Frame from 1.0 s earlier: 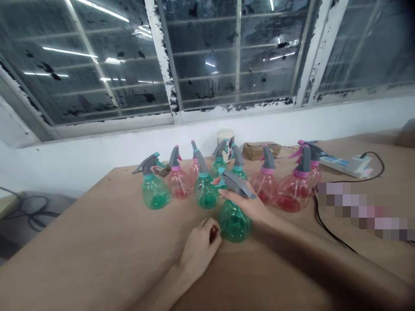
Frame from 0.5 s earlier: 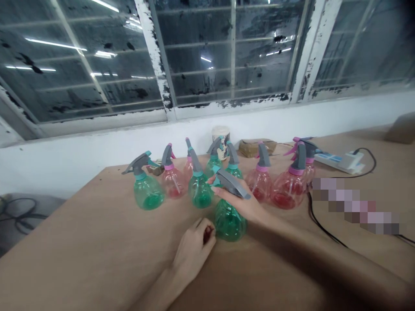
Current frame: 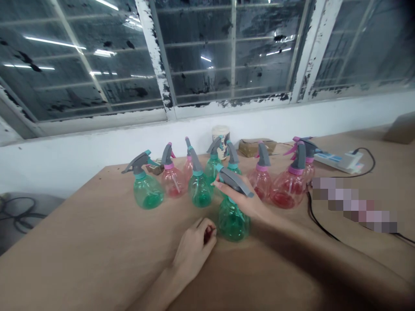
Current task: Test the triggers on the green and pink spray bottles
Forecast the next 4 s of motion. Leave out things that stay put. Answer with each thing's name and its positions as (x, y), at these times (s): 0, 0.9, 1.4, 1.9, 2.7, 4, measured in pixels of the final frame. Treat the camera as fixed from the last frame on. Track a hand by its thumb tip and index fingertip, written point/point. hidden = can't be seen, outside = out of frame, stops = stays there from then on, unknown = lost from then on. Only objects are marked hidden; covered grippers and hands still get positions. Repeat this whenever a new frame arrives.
right hand: (218, 185)/(217, 187) (219, 188)/(214, 181) (219, 189)/(215, 183) (220, 187)/(226, 193) (221, 187)/(217, 182) unknown

